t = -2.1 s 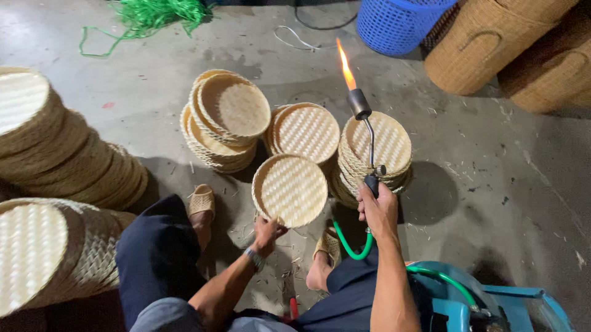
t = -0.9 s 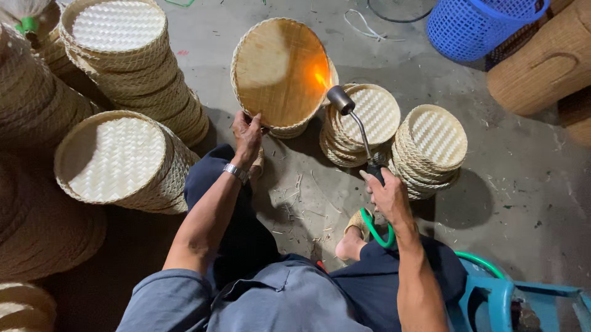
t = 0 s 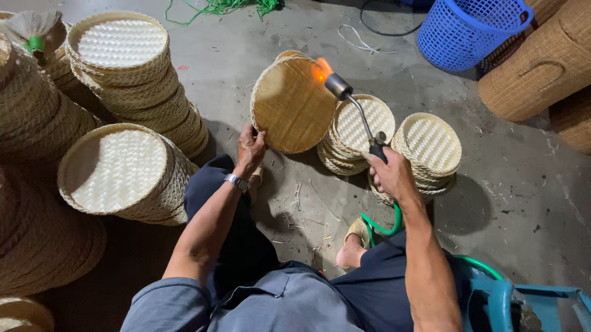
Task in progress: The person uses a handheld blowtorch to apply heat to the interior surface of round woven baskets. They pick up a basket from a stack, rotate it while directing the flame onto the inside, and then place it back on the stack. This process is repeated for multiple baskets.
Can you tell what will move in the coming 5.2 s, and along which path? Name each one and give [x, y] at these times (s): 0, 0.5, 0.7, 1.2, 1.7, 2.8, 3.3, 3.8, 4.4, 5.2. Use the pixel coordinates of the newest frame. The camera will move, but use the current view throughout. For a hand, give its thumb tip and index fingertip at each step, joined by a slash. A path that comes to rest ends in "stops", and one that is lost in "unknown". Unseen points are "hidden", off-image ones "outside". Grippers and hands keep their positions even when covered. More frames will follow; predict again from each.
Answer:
gas blowtorch with green hose: [366, 124] [337, 122] [350, 137] [329, 145] [386, 132] [341, 167] [353, 165] [358, 163] [369, 155] [388, 161]
round woven basket: [293, 104] [296, 110] [292, 101] [297, 101] [320, 134] [296, 108] [277, 90] [280, 98] [284, 112] [279, 123]
left hand: [263, 131]/[261, 130] [266, 134]/[263, 130] [264, 129]/[263, 127] [274, 135]/[272, 134] [299, 175]/[300, 170] [265, 128]/[266, 131] [247, 120]/[249, 120] [245, 113]/[247, 113] [246, 106]/[245, 105] [291, 103]/[301, 98]
right hand: [365, 155]/[370, 163] [343, 152]/[347, 159] [354, 170]/[359, 178] [337, 184]/[342, 191] [354, 171]/[365, 178] [357, 207]/[358, 203] [362, 202]/[364, 202] [368, 194]/[372, 204] [377, 189]/[377, 196] [396, 199]/[393, 207]

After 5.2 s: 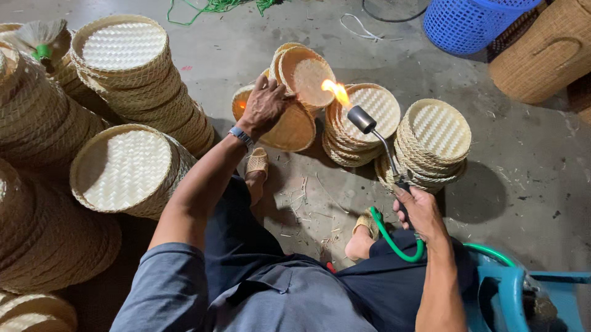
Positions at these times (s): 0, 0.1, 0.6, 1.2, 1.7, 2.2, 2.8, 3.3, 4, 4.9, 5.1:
gas blowtorch with green hose: [388, 152] [379, 155] [356, 160] [361, 156] [324, 165] [345, 156] [352, 152] [375, 141] [364, 147] [366, 141] [372, 138]
round woven basket: [277, 120] [289, 127] [293, 137] [294, 131] [293, 113] [283, 109] [286, 100] [280, 94] [287, 97] [115, 158] [120, 162]
left hand: [288, 99]/[297, 93] [285, 100]/[296, 94] [287, 125]/[288, 112] [258, 122]/[265, 115] [259, 123]/[261, 115] [245, 120]/[247, 111] [239, 113]/[243, 104] [233, 114]/[235, 104] [245, 108]/[248, 99] [148, 191]/[151, 168] [157, 198]/[157, 176]
right hand: [397, 190]/[395, 199] [393, 193]/[392, 206] [367, 191]/[369, 207] [365, 184]/[366, 196] [340, 197]/[347, 212] [359, 187]/[364, 202] [371, 184]/[374, 197] [389, 176]/[390, 190] [375, 181]/[374, 194] [375, 176]/[378, 188] [382, 175]/[384, 189]

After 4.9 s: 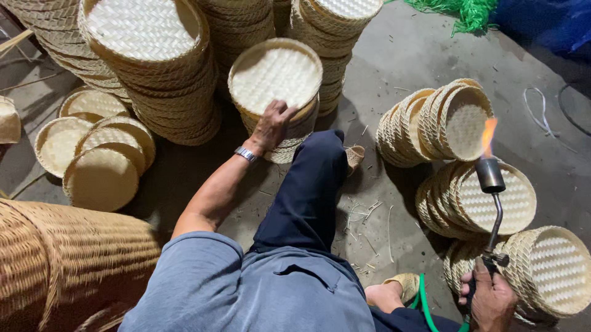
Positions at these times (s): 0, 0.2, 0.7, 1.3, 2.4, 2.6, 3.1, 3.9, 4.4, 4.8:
gas blowtorch with green hose: [497, 224] [505, 227] outside outside outside outside outside [552, 244] [473, 212] [501, 208]
round woven basket: [275, 77] [273, 82] [253, 83] stops
round woven basket: [497, 196] [497, 196] [497, 196] [497, 196] [491, 189] [489, 188] [497, 188] [502, 100] [460, 84] [458, 95]
left hand: [279, 121]/[296, 105] [278, 129]/[292, 114] [359, 133]/[373, 115] [458, 190]/[458, 182] [463, 182]/[451, 177] [460, 182]/[449, 176] [458, 179]/[459, 177] [432, 119]/[429, 116] [405, 109]/[405, 98] [402, 114]/[404, 105]
right hand: [479, 262]/[469, 273] [485, 265]/[474, 279] [555, 281]/[553, 288] [568, 279]/[562, 286] [563, 279]/[554, 279] [565, 279]/[555, 279] [565, 278]/[556, 280] [512, 274]/[503, 278] [456, 252]/[452, 259] [478, 244]/[474, 255]

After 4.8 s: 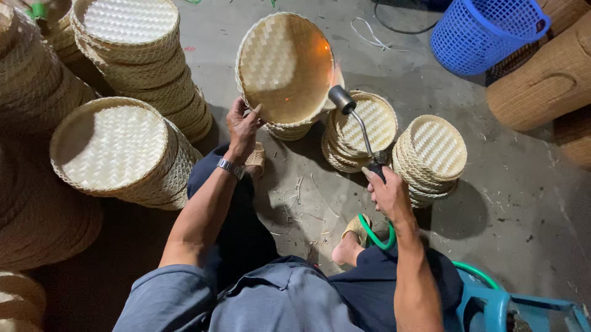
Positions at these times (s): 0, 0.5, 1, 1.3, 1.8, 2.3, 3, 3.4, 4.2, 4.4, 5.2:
gas blowtorch with green hose: [365, 136] [367, 104] [381, 119] [358, 117] [356, 138] [398, 126] [399, 135] [349, 166] [355, 171] [361, 165] [369, 165]
round woven basket: [285, 70] [297, 88] [300, 96] [302, 99] [299, 90] [326, 119] [334, 188] [325, 121] [281, 85] [284, 86] [290, 99]
left hand: [259, 105]/[256, 96] [264, 114]/[262, 101] [261, 117]/[265, 100] [267, 121]/[269, 102] [268, 115]/[267, 104] [287, 154]/[288, 145] [304, 151]/[300, 149] [288, 130]/[288, 133] [255, 111]/[241, 97] [253, 107]/[241, 90] [246, 106]/[241, 86]
right hand: [366, 172]/[369, 181] [371, 143]/[370, 151] [381, 150]/[380, 162] [364, 151]/[363, 160] [354, 174]/[355, 183] [363, 163]/[369, 170] [383, 183]/[390, 181] [363, 202]/[371, 206] [370, 206]/[368, 206] [371, 198]/[375, 211] [379, 192]/[381, 206]

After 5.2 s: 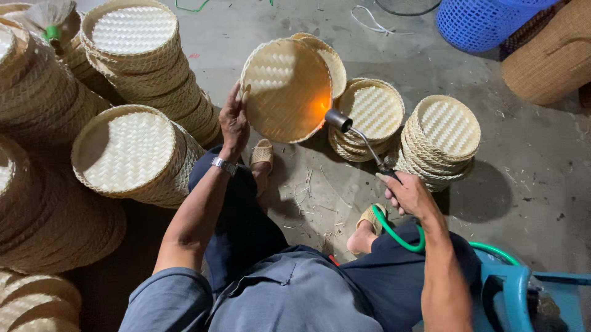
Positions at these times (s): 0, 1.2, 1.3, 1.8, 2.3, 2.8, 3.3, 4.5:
gas blowtorch with green hose: [371, 149] [343, 137] [360, 127] [392, 145] [362, 143] [381, 150] [343, 153] [364, 150]
round woven basket: [286, 90] [307, 123] [306, 130] [305, 160] [316, 133] [297, 111] [301, 119] [271, 77]
left hand: [245, 101]/[237, 82] [273, 118]/[278, 102] [272, 124]/[279, 106] [289, 156]/[295, 139] [280, 144]/[292, 137] [281, 124]/[277, 118] [267, 117]/[274, 117] [225, 92]/[234, 82]
right hand: [383, 176]/[387, 190] [359, 168]/[364, 179] [367, 161]/[372, 174] [397, 182]/[395, 192] [371, 178]/[376, 192] [393, 187]/[394, 202] [360, 187]/[364, 200] [379, 181]/[384, 197]

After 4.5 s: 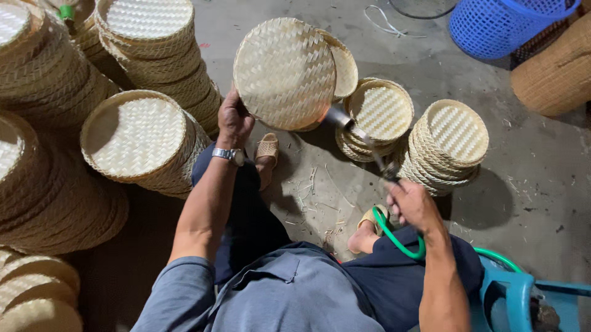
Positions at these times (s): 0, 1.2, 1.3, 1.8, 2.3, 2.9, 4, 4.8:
gas blowtorch with green hose: [374, 152] [382, 148] [387, 142] [392, 135] [367, 134] [367, 134] [444, 103] [435, 93]
round woven basket: [284, 74] [292, 85] [291, 87] [294, 98] [304, 101] [296, 84] [126, 141] [126, 141]
left hand: [238, 87]/[248, 76] [240, 71]/[250, 73] [240, 72]/[249, 73] [254, 79]/[266, 81] [286, 96]/[293, 96] [266, 82]/[271, 76] [250, 111]/[248, 100] [306, 80]/[293, 75]
right hand: [388, 184]/[391, 200] [394, 179]/[396, 196] [397, 178]/[397, 193] [404, 167]/[402, 183] [386, 168]/[388, 183] [384, 174]/[385, 189] [435, 141]/[432, 151] [426, 128]/[421, 141]

